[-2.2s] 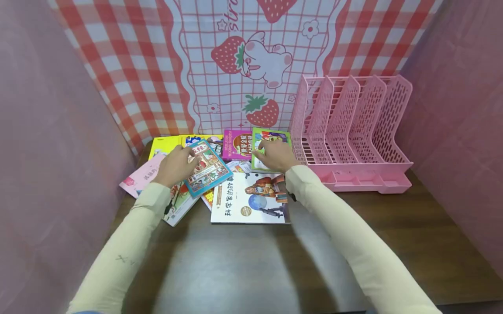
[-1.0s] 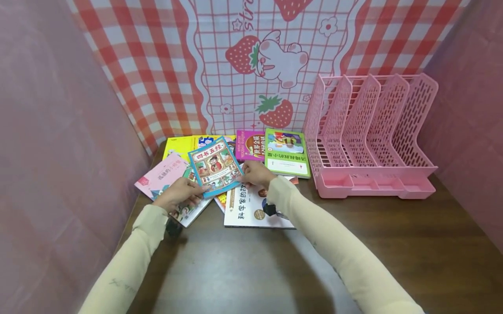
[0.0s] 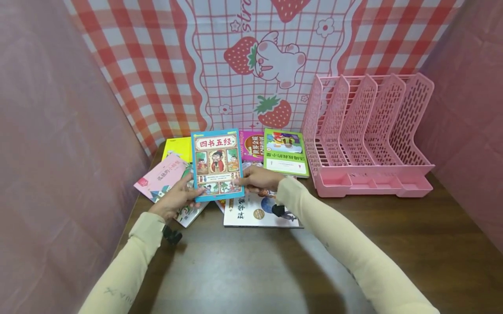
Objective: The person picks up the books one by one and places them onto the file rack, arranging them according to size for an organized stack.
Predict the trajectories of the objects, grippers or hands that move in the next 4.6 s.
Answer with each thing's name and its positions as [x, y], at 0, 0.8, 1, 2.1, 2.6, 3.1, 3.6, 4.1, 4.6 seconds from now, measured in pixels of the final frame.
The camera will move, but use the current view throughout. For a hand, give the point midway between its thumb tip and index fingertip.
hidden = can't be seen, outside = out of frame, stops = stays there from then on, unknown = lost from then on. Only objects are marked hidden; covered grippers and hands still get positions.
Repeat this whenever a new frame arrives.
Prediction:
blue-bordered picture book: [218, 165] [238, 150] [247, 145] [313, 120] [336, 114] [344, 117] [345, 116] [357, 113] [382, 113]
left hand: [209, 181] [220, 187] [226, 185] [283, 181] [315, 177] [328, 169] stops
right hand: [244, 185] [263, 174] [271, 172] [324, 155] [340, 150] [346, 152] [348, 151] [357, 149] [380, 148]

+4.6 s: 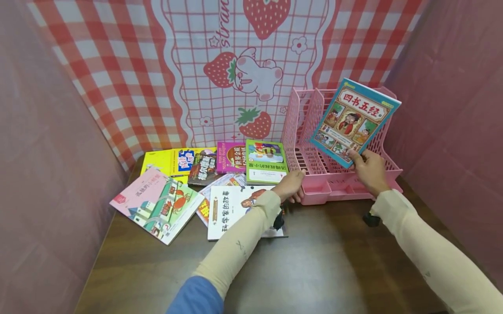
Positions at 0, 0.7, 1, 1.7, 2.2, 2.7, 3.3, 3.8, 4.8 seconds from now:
blue-bordered picture book: [354, 122] [389, 121] [404, 122] [403, 129] [390, 132] [376, 137] [377, 136] [378, 135] [379, 131]
right hand: [353, 155] [386, 154] [398, 154] [405, 157] [392, 159] [386, 156] unknown

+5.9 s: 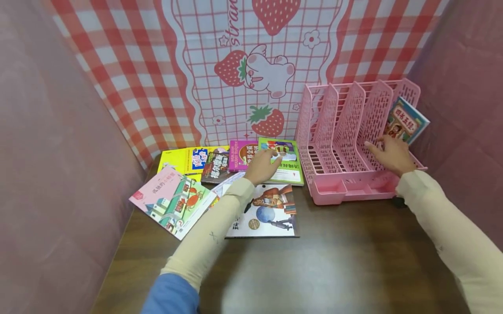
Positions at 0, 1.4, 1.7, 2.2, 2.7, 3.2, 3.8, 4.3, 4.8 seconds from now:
left hand: [284, 156] [240, 161] [236, 163] [230, 172] [218, 175] [217, 179] [208, 176] [209, 176] [215, 175]
right hand: [374, 141] [303, 147] [292, 152] [276, 160] [264, 169] [254, 178] [251, 187] [250, 194] [252, 196]

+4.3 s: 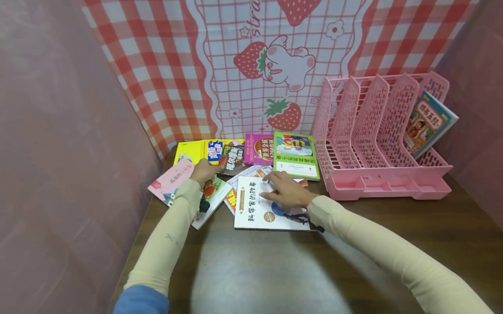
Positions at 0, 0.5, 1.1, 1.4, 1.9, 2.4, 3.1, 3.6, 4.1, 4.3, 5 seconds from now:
brown Sherlock Holmes book: [232, 157] [233, 157] [225, 149] [224, 135] [240, 156] [238, 170] [242, 178] [257, 156] [283, 136] [290, 131] [318, 120]
left hand: [224, 169] [230, 168] [211, 147] [197, 138] [209, 144] [214, 152] [218, 155] [232, 158] [248, 160] [257, 163] [280, 170]
right hand: [266, 188] [268, 191] [271, 192] [272, 187] [279, 165] [276, 176] [272, 193] [281, 178] [300, 164] [307, 161] [330, 154]

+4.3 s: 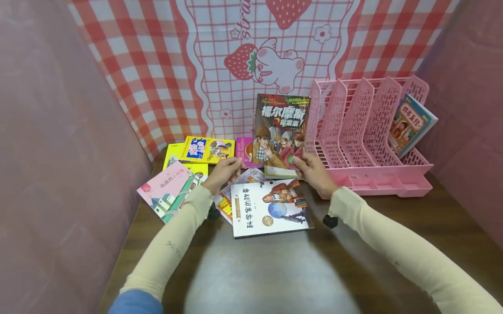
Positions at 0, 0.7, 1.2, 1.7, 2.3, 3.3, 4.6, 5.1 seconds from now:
brown Sherlock Holmes book: [281, 131] [307, 120] [329, 118] [346, 118] [355, 118] [381, 114] [433, 123] [409, 127]
left hand: [248, 163] [271, 170] [291, 173] [308, 174] [328, 167] [331, 171] stops
right hand: [297, 161] [319, 154] [336, 152] [351, 151] [359, 151] [382, 148] [430, 149] [413, 148]

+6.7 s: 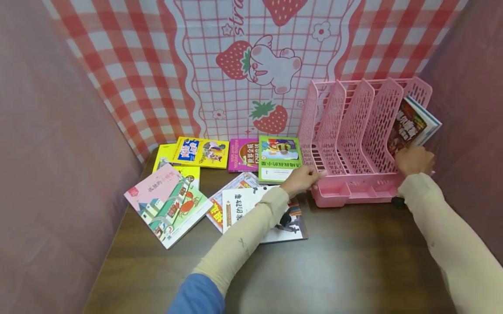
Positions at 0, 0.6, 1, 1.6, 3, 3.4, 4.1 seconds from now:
left hand: [325, 177] [301, 164] [279, 162] [257, 167] [222, 189] [226, 199] [229, 199]
right hand: [408, 154] [378, 143] [350, 144] [313, 149] [261, 190] [281, 201] [288, 195]

